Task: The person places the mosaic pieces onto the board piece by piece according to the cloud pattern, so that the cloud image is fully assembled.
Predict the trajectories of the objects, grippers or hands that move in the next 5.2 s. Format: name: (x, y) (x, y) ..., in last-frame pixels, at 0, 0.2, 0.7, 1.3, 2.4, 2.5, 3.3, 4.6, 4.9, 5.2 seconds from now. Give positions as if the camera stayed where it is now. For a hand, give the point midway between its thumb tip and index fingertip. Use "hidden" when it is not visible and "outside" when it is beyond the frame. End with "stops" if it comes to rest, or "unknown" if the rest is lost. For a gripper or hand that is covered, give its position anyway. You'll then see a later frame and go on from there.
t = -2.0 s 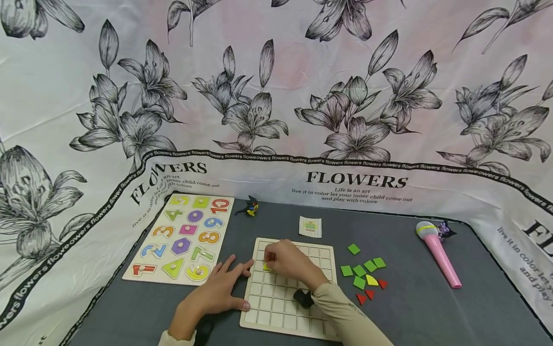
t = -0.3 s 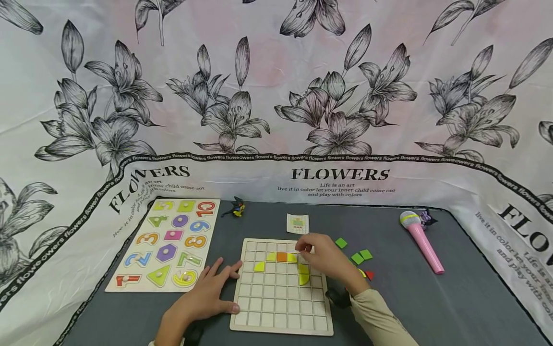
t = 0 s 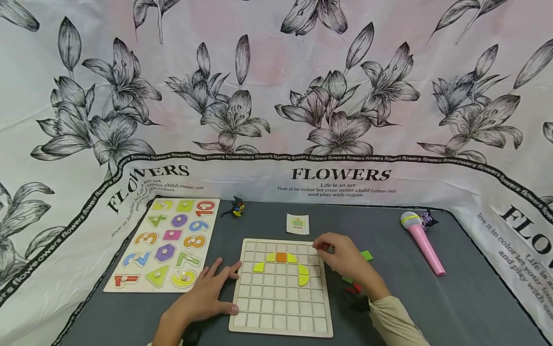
yellow quarter-circle tile: (359, 274) (359, 274) (359, 274) (358, 275) (317, 269) (308, 271) (259, 275) stops
right hand: (319, 249) (329, 248) (356, 263) (357, 274) (318, 267) (312, 268) (266, 272) (266, 272) (257, 269) (257, 271)

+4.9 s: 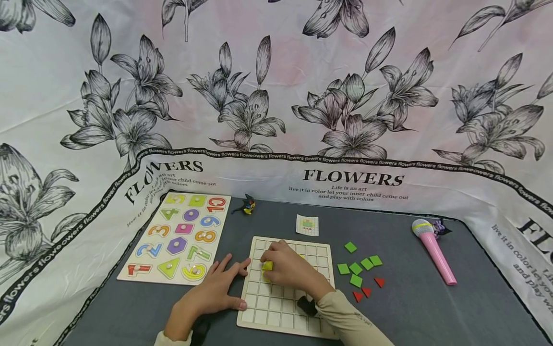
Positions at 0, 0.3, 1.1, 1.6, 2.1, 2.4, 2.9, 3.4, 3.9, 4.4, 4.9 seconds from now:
green square tile: (351, 247) (351, 247) (351, 247) (351, 247) (351, 247) (351, 247) (351, 249) (349, 247) (328, 246) (306, 252) (290, 262)
right hand: (268, 267) (267, 269) (287, 260) (327, 242) (348, 241) (350, 246) (350, 250) (347, 249) (331, 244) (311, 250) (295, 258)

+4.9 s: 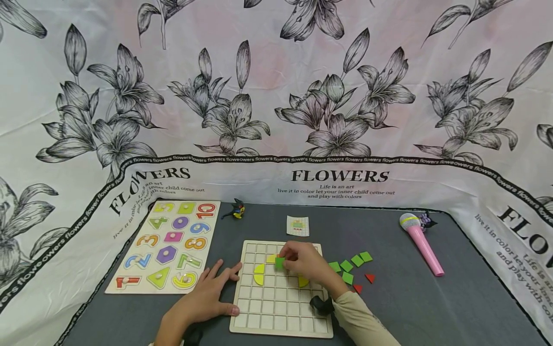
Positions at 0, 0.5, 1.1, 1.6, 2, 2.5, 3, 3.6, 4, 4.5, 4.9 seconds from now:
green square tile: (280, 263) (271, 268) stops
green square tile: (334, 266) (334, 266) (334, 266) (334, 266) (334, 266) (334, 266) (334, 266) (334, 265) (332, 265) (314, 260) (294, 260)
right hand: (286, 259) (277, 263) (275, 263) (278, 266) (291, 258) (322, 254) (336, 264) (336, 265) (336, 262) (318, 256) (300, 257)

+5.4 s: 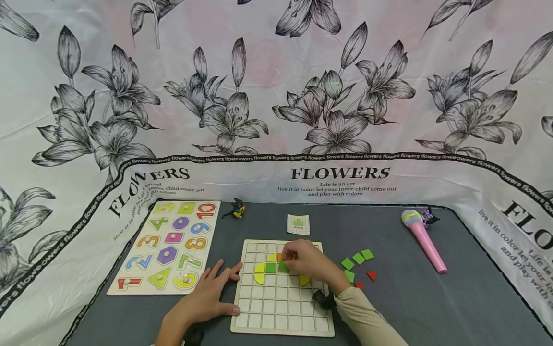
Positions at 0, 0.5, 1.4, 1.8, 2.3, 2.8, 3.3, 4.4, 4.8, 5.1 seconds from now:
green square tile: (349, 276) (349, 276) (349, 276) (349, 276) (349, 276) (348, 276) (349, 275) (311, 262) (297, 263) (293, 266)
right hand: (288, 262) (286, 265) (288, 267) (308, 259) (336, 256) (347, 271) (351, 275) (316, 258) (304, 261) (299, 262)

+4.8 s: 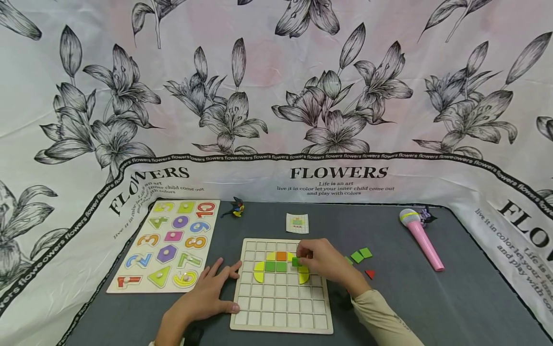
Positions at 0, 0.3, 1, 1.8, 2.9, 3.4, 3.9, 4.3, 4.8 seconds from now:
green square tile: (349, 260) (349, 260) (349, 260) hidden (343, 261) (330, 258) (305, 258) (296, 258) (292, 273)
right hand: (302, 259) (298, 261) (298, 263) (321, 253) (345, 262) (333, 255) (309, 255) (300, 263) (296, 269)

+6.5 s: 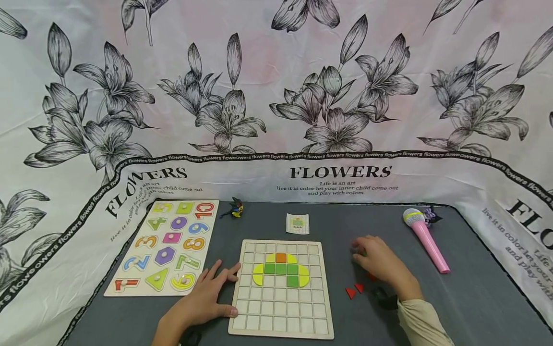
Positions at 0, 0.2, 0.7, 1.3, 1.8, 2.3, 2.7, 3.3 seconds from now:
green square tile: (357, 257) (357, 256) (358, 261) (358, 261) (344, 260) (306, 268) (282, 274) (279, 280)
right hand: (353, 252) (355, 257) (357, 260) (358, 261) (346, 257) (311, 262) (288, 271) (284, 277)

